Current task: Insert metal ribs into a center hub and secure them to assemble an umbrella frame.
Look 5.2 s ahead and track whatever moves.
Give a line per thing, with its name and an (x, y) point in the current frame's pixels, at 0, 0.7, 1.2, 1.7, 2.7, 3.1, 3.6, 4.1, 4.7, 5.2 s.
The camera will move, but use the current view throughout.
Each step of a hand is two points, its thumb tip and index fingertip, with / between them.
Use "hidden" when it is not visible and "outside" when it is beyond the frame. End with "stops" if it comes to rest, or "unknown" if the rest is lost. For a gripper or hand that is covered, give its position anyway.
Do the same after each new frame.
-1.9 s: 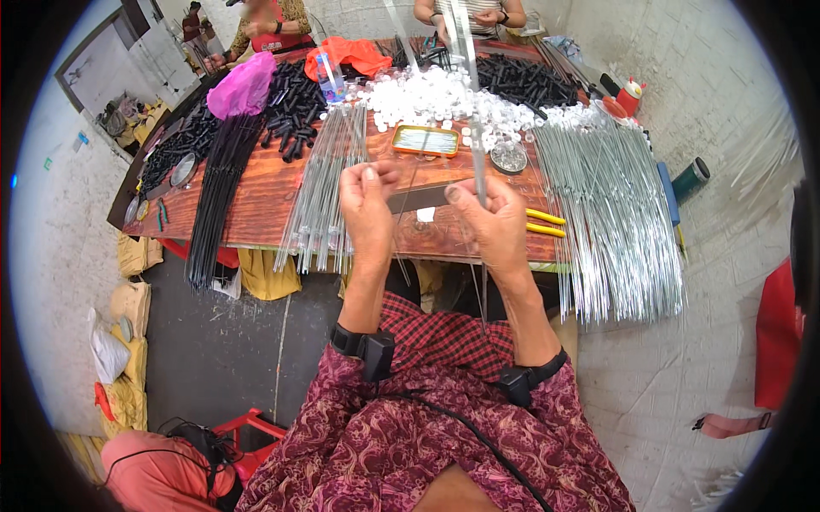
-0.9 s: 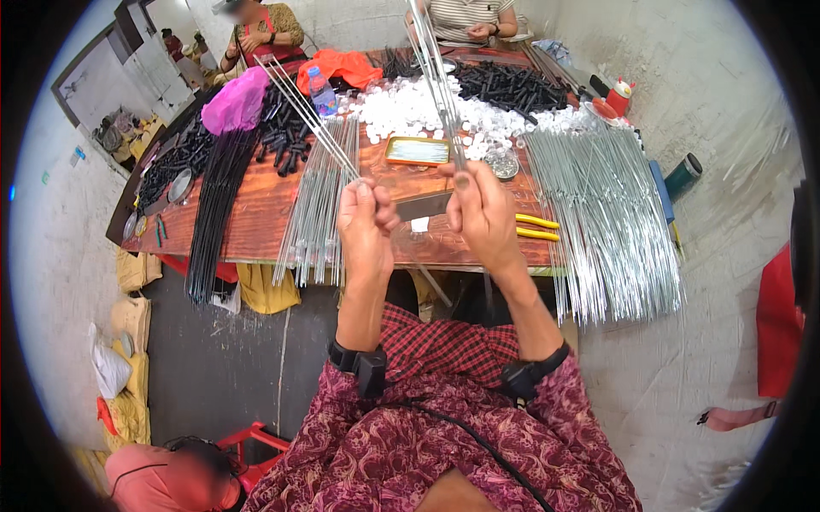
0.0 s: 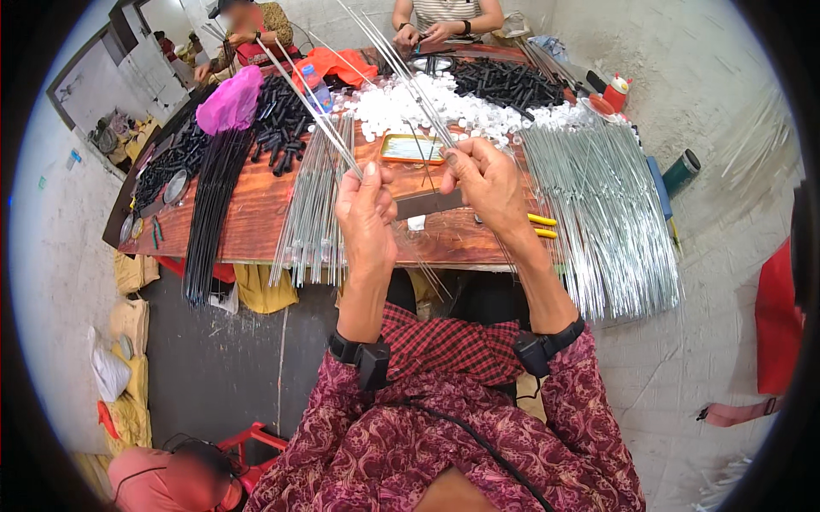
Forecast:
bundle of silver metal ribs: (441, 132) (434, 109) (412, 130) (398, 152) (403, 163) (403, 165) (394, 172) (400, 171) (408, 174) (415, 176)
left hand: (367, 166)/(373, 169) (352, 165)/(352, 168) (388, 163)/(391, 159) (401, 164)/(396, 162) (406, 174)/(409, 168) (404, 180)/(409, 176) (402, 181)/(401, 181) (410, 181)/(408, 181) (413, 187)/(413, 188) (413, 190)/(417, 191)
right hand: (451, 154)/(449, 162) (443, 128)/(456, 133) (433, 153)/(435, 157) (417, 177)/(416, 180) (440, 166)/(433, 182) (426, 179)/(424, 188) (443, 171)/(438, 179) (463, 172)/(449, 181) (430, 194)/(423, 201) (430, 193)/(421, 205)

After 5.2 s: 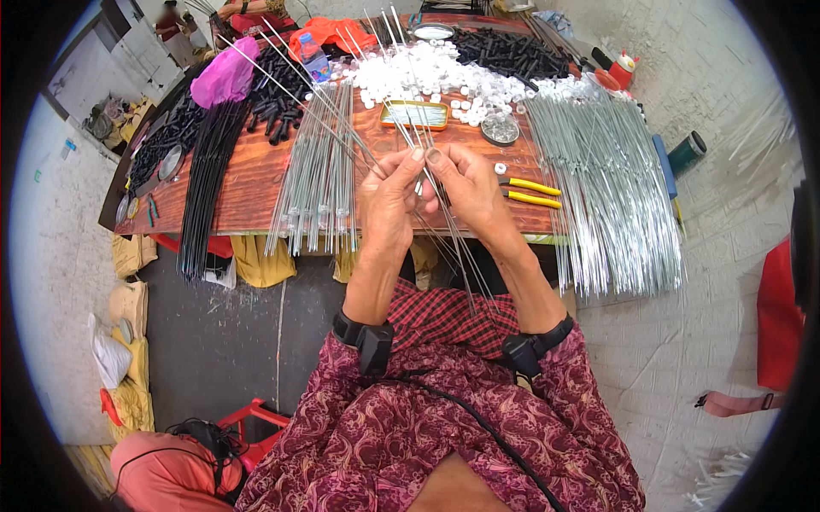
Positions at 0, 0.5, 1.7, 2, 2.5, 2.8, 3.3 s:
bundle of silver metal ribs: (415, 138) (427, 127) (430, 125) (437, 135) (405, 146) (409, 142) (371, 142)
left hand: (413, 153)/(417, 154) (397, 145)/(419, 145) (431, 143)/(450, 133) (439, 164)/(433, 142) (418, 168)/(425, 172) (423, 164)/(442, 167) (376, 157)/(398, 155)
right hand: (431, 155)/(421, 168) (441, 150)/(428, 161) (461, 131)/(445, 139) (449, 158)/(447, 175) (434, 178)/(433, 199) (441, 189)/(431, 220) (584, 180)/(588, 184)

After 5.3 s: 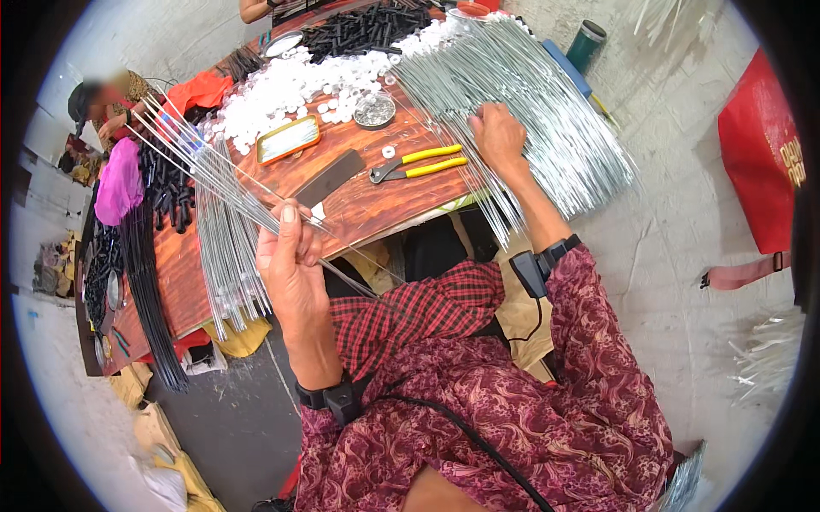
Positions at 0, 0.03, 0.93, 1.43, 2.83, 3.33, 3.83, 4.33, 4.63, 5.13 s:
bundle of silver metal ribs: (256, 214) (257, 214) (267, 207) (254, 204) (271, 196) (272, 204) stops
single silver metal rib: hidden hidden (324, 164) (340, 103) (309, 173) (291, 188) hidden hidden hidden hidden
left hand: (290, 209)/(293, 201) (289, 211)/(292, 202) (297, 205)/(302, 196) (295, 208)/(300, 198) (287, 206)/(311, 185) (287, 210)/(304, 185) (291, 215)/(314, 185) (285, 221)/(298, 218) (284, 219)/(296, 214) (282, 221)/(293, 211)
right hand: (472, 120)/(483, 113) (474, 119)/(485, 115) (345, 185)/(342, 181) (360, 113)/(368, 107) (320, 181)/(317, 191) (313, 206)/(317, 201) (315, 211)/(322, 209) stops

